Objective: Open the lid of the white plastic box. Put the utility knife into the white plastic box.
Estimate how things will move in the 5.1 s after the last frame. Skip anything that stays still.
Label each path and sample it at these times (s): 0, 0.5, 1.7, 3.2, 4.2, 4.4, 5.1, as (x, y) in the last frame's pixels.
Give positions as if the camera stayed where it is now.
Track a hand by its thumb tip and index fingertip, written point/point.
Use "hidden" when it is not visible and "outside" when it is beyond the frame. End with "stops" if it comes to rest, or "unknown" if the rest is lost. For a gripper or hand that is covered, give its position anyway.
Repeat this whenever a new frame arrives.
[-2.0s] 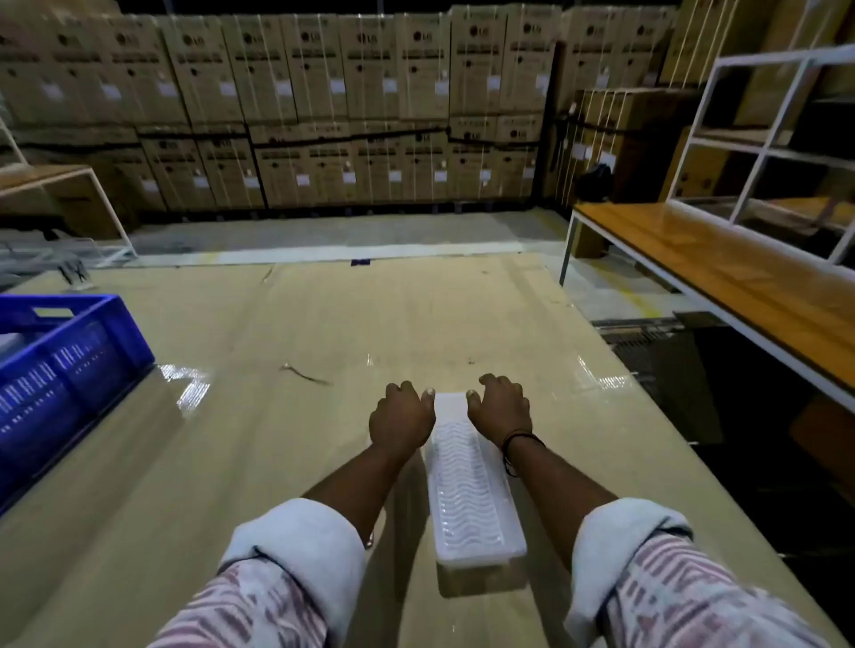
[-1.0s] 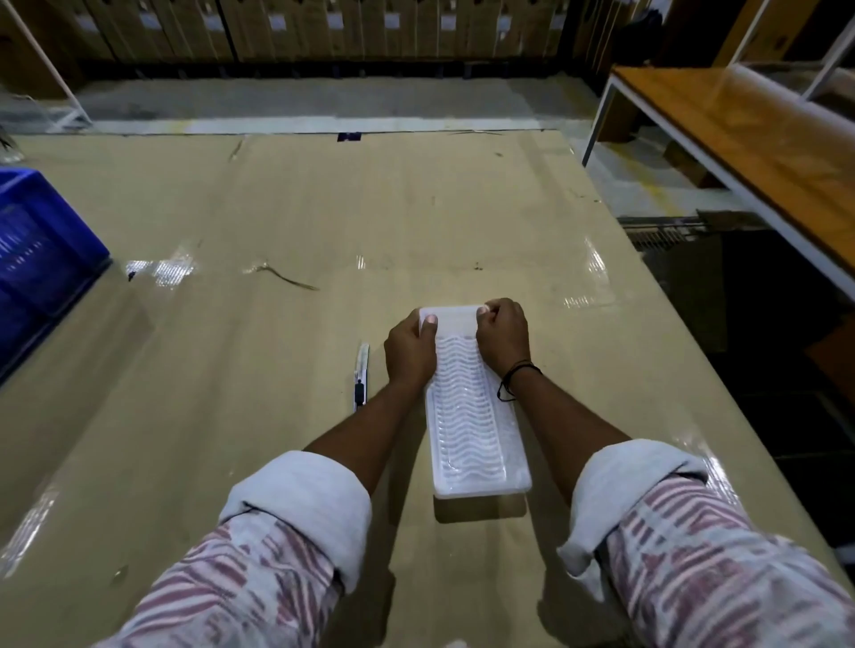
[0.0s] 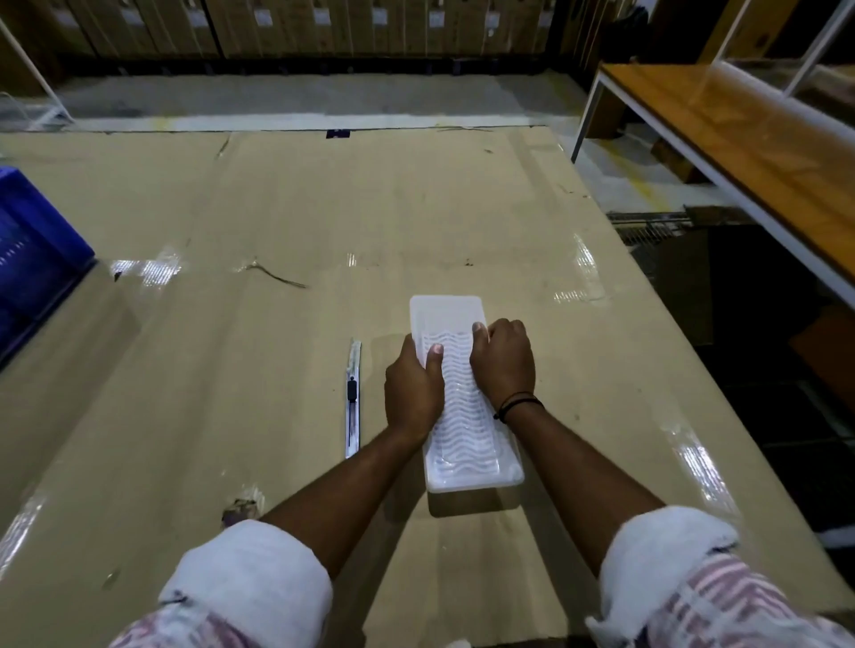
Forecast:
translucent plastic lid: (461, 385) (460, 390) (460, 387) (544, 393) (533, 399) stops
left hand: (433, 342)/(429, 339) (432, 364)/(431, 371) (388, 360)/(426, 358) (429, 379)/(449, 387) (360, 409)/(334, 414) (348, 412)/(332, 419) (362, 389)/(358, 385)
right hand: (483, 321)/(492, 336) (485, 348)/(495, 365) (405, 396)/(473, 348) (552, 380)/(539, 378) (376, 387)/(373, 385) (356, 397)/(366, 402) (358, 371)/(353, 375)

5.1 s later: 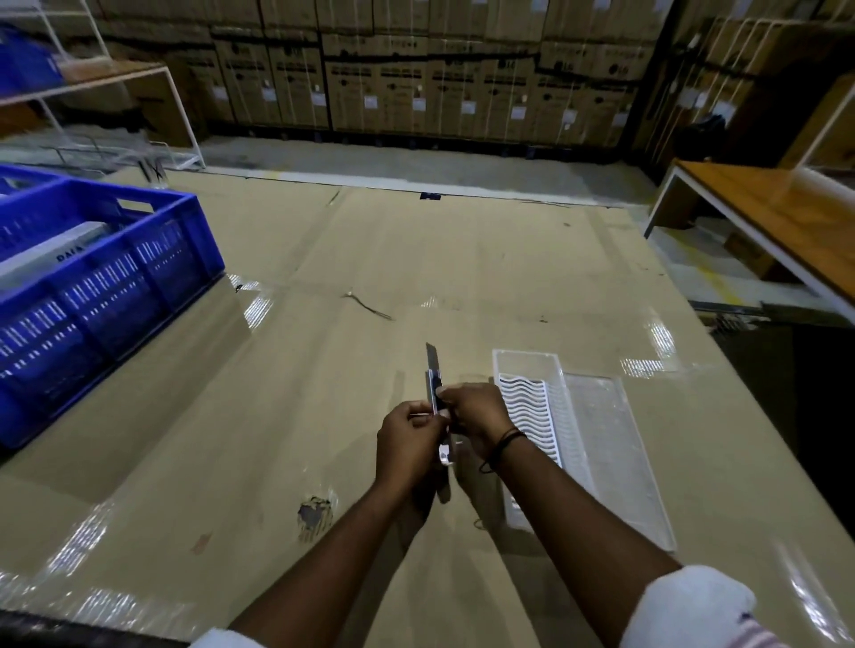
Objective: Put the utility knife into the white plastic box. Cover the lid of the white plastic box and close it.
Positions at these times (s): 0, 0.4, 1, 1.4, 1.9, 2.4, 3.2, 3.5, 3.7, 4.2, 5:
translucent plastic lid: (609, 454) (609, 454) (609, 454) (609, 454) (609, 454) (609, 454) (609, 454) (609, 454) (609, 454) (606, 452) (598, 424)
silver utility knife: (438, 412) (468, 391) (461, 376) (456, 372) (456, 375) (481, 383) (524, 430) (523, 432) stops
left hand: (445, 413)/(439, 409) (474, 454)/(460, 384) (468, 436)/(456, 366) (459, 431)/(453, 363) (458, 433)/(452, 364) (475, 439)/(465, 379) (513, 450)/(504, 394) (510, 451)/(500, 396) (508, 451)/(498, 396) (509, 449)/(497, 394) (501, 455)/(494, 415)
right hand: (441, 396)/(438, 398) (468, 376)/(460, 373) (465, 361)/(459, 355) (461, 378)/(455, 360) (462, 398)/(454, 365) (490, 407)/(489, 366) (508, 440)/(510, 422) (511, 443)/(519, 431) (518, 437)/(517, 425) (584, 447)/(636, 444) (598, 409)/(596, 417)

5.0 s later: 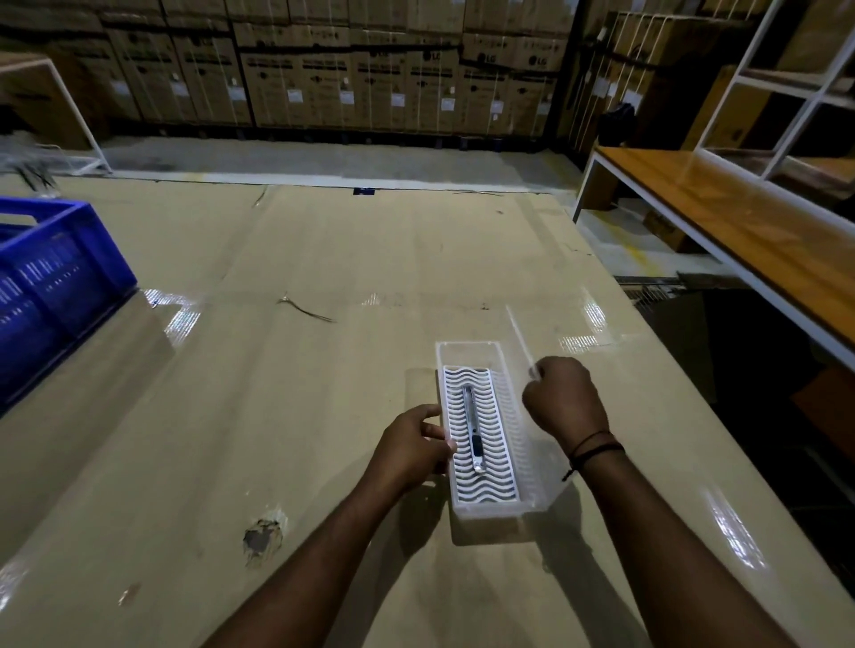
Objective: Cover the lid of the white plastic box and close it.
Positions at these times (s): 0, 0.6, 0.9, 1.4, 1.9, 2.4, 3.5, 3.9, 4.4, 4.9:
translucent plastic lid: (540, 405) (491, 419) (481, 418) stops
left hand: (453, 447)/(443, 408) (430, 461)/(451, 414) (440, 436)/(441, 407) (448, 435)/(441, 413) (458, 441)/(451, 478) (475, 463)/(466, 512) (443, 392)/(442, 409) (447, 379)/(435, 378) (447, 370)/(434, 338) (444, 369)/(438, 337)
right hand: (539, 390)/(538, 398) (437, 427)/(453, 407) (472, 400)/(472, 379) (493, 406)/(506, 393) (500, 424)/(512, 426) (499, 430)/(514, 433) (496, 381)/(509, 386) (490, 363)/(506, 354) (484, 354)/(491, 339) (486, 354)/(495, 335)

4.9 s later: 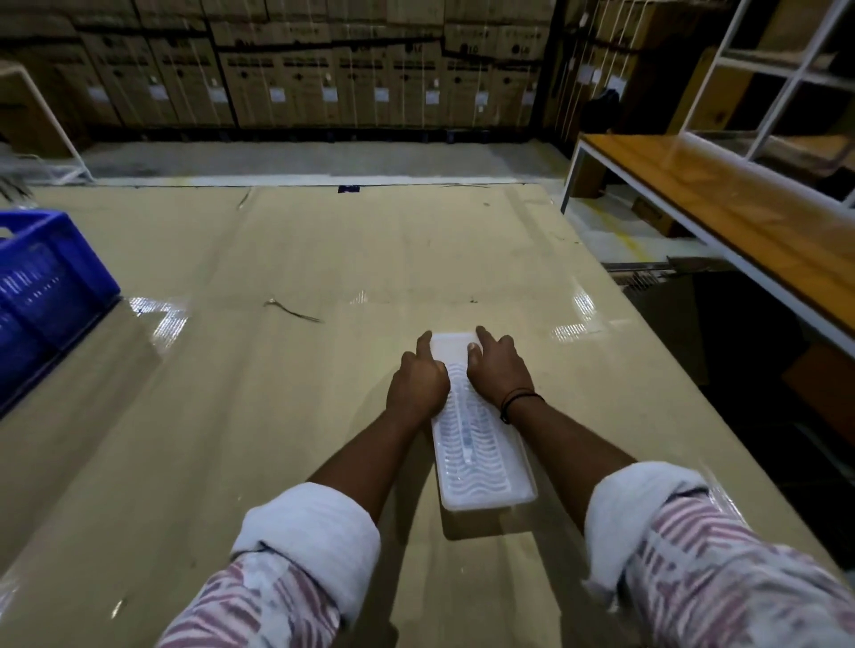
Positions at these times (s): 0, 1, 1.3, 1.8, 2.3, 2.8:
left hand: (432, 364)/(425, 333) (454, 387)/(438, 352) (455, 385)/(441, 352) (456, 386)/(439, 355) (434, 384)/(432, 400) (435, 381)/(439, 407)
right hand: (473, 347)/(482, 328) (468, 382)/(481, 348) (467, 383)/(481, 348) (469, 383)/(487, 350) (494, 372)/(494, 387) (496, 371)/(494, 389)

